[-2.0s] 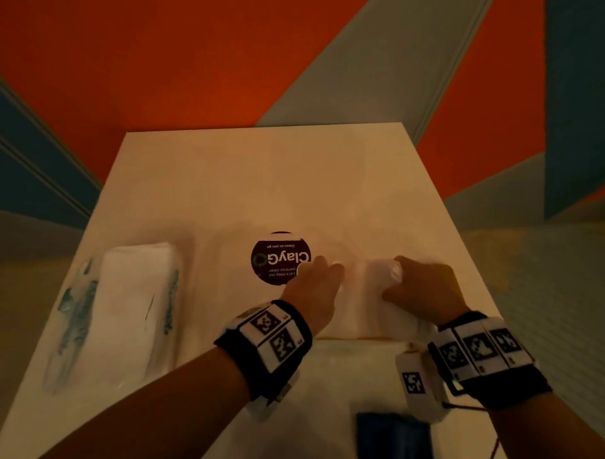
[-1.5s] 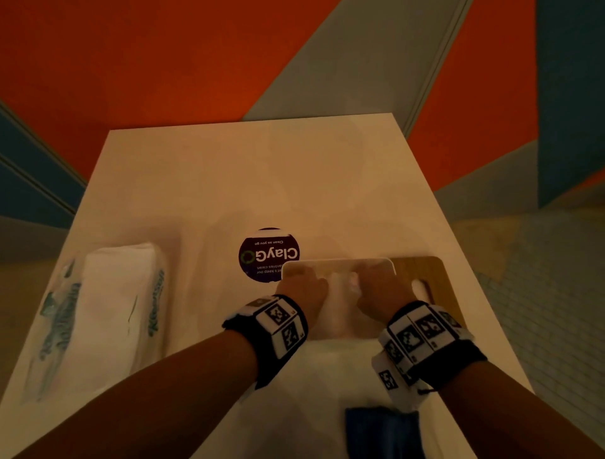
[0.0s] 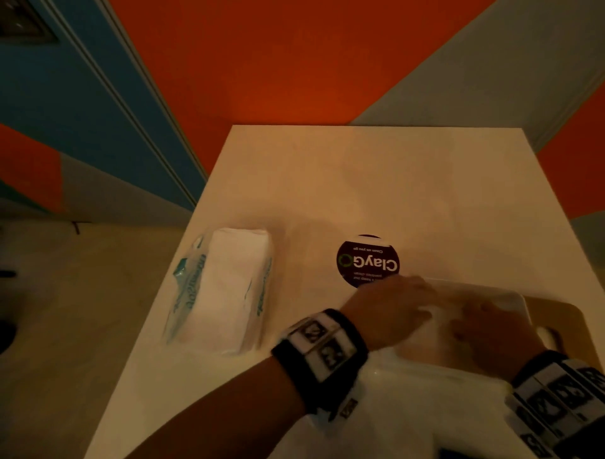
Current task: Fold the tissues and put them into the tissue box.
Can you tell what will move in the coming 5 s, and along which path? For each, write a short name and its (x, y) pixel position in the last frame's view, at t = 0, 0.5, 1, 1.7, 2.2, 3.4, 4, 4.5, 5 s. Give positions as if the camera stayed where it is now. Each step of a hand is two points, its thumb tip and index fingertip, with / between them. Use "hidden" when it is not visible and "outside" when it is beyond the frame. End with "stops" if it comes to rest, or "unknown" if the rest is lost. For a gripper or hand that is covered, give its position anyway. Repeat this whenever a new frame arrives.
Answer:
folded white tissues: (444, 331) (402, 326) (402, 326) (402, 326) (402, 326) (402, 326) hidden hidden hidden
folded white tissues: (227, 289) (227, 289) (227, 287) (230, 286) (228, 284) (194, 243) (414, 312) (464, 329) (457, 329)
left hand: (429, 309)/(443, 297) (224, 286)/(209, 258) (224, 286)/(214, 262) (226, 286)/(214, 267) (226, 282)/(222, 280) (157, 210)/(187, 200) (361, 294)/(368, 269) (415, 305)/(426, 272) (419, 316)/(414, 273)
right hand: (473, 361)/(458, 343) (463, 356)/(434, 330) (437, 324)/(438, 313) (403, 336)/(413, 331) (356, 309)/(371, 295) (235, 288)/(238, 256) (470, 332)/(516, 292) (511, 337)/(496, 311) (520, 381)/(509, 349)

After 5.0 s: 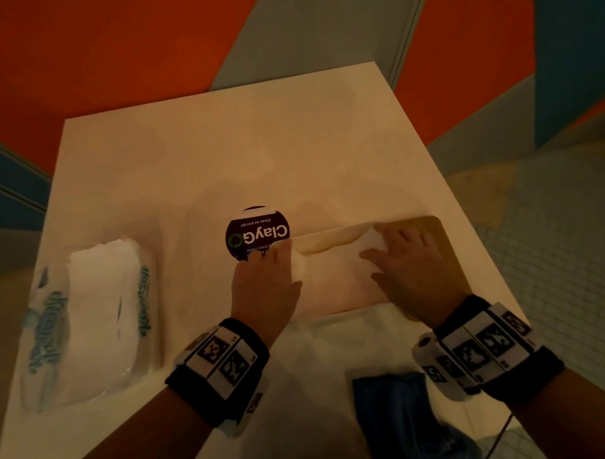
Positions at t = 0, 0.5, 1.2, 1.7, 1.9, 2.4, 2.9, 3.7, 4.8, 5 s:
folded white tissues: (99, 315) (99, 315) (99, 315) (99, 315) (99, 315) (99, 315) (95, 314) outside (341, 273) (336, 273)
left hand: (301, 275)/(287, 235) (314, 307)/(321, 301) (297, 296)/(293, 275) (290, 268)/(290, 247) (135, 271)/(134, 256) (92, 314)/(62, 292) (77, 315)/(82, 298) outside (291, 279)/(283, 216) (289, 281)/(302, 241)
right hand: (394, 299)/(382, 276) (348, 296)/(339, 299) (381, 274)/(366, 254) (339, 283)/(364, 279) (266, 369)/(250, 333) (115, 396)/(99, 360) (57, 404)/(81, 353) (22, 365)/(40, 312) (381, 264)/(386, 234) (372, 260)/(359, 220)

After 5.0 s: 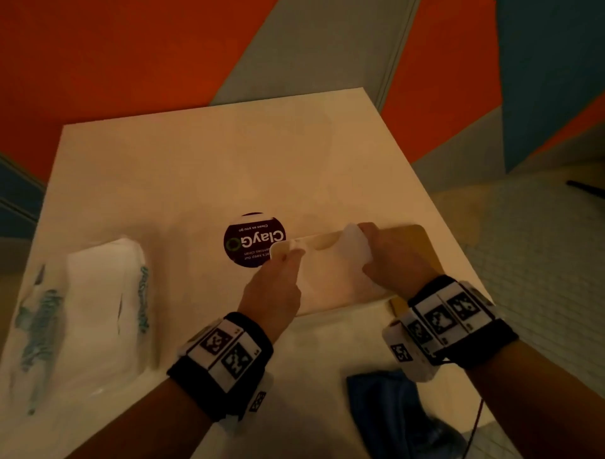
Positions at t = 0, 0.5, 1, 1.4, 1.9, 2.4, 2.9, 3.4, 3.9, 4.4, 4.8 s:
folded white tissues: (333, 273) (338, 274) (329, 277) (354, 269) (354, 269) (354, 269) (354, 269) hidden hidden hidden hidden
folded white tissues: (99, 314) (99, 314) (99, 314) (99, 314) (102, 312) (10, 305) (68, 284) (322, 272) (339, 271) (339, 272) (330, 276)
left hand: (289, 278)/(302, 241) (296, 299)/(294, 265) (304, 298)/(313, 284) (111, 282)/(104, 265) (89, 316)/(72, 291) (17, 310)/outside (59, 296)/(81, 251) (243, 211)/(275, 212) (299, 271)/(300, 222) (305, 266)/(302, 220) (292, 317)/(295, 286)
right hand: (366, 260)/(354, 224) (383, 266)/(371, 247) (364, 283)/(354, 279) (254, 324)/(243, 314) (94, 401)/(79, 388) (43, 320)/(88, 259) (111, 333)/(125, 284) (376, 277)/(368, 240) (370, 256)/(372, 217) (367, 266)/(361, 218) (411, 315)/(394, 304)

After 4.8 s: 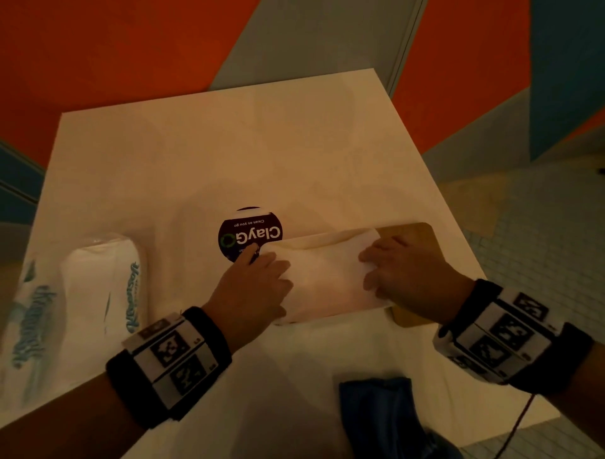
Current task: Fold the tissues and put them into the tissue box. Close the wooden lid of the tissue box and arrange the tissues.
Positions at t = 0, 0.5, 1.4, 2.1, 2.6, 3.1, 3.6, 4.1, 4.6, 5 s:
folded white tissues: (323, 279) (328, 278) (328, 280) (329, 280) (336, 278) (309, 286) (296, 311) (304, 269) (309, 274) (309, 274)
slotted wooden lid: (416, 256) (416, 256) (416, 256) (416, 256) (419, 268) (377, 253) (335, 261) (319, 271) (322, 275) (322, 276)
left hand: (281, 322)/(286, 288) (293, 308)/(296, 276) (298, 302)/(299, 275) (327, 274)/(326, 268) (320, 270)/(320, 270) (316, 264)/(317, 282) (289, 253)/(306, 250) (262, 252)/(264, 236) (268, 261)/(269, 241) (270, 264)/(273, 242)
right hand: (409, 324)/(390, 312) (386, 310)/(378, 301) (372, 269)/(376, 262) (339, 281)/(333, 259) (384, 291)/(407, 255) (397, 334)/(372, 270) (352, 316)/(314, 262) (332, 302)/(299, 271) (345, 303)/(306, 279) (342, 304)/(307, 280)

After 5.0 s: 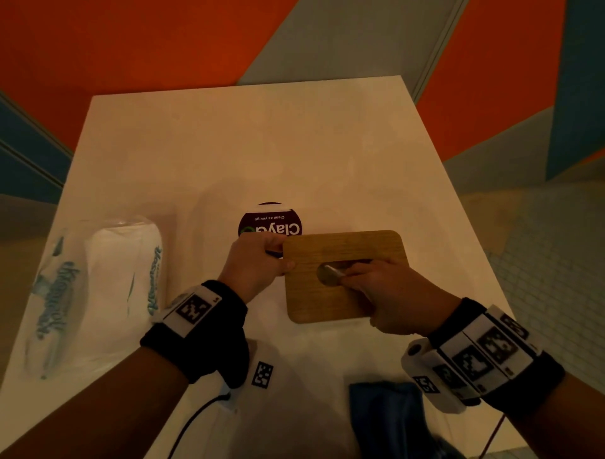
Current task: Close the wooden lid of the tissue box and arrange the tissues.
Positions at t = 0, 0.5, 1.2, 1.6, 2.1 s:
folded white tissues: (332, 273) (334, 273) (339, 260) (345, 253) (348, 252)
slotted wooden lid: (345, 275) (352, 269) (351, 260) (353, 261) (356, 271)
left hand: (295, 260)/(298, 238) (297, 258)/(304, 241) (326, 308)/(319, 243) stops
right hand: (364, 304)/(329, 278) (367, 309)/(336, 284) (343, 292)/(332, 261) (365, 261)/(352, 249) (406, 244)/(400, 224)

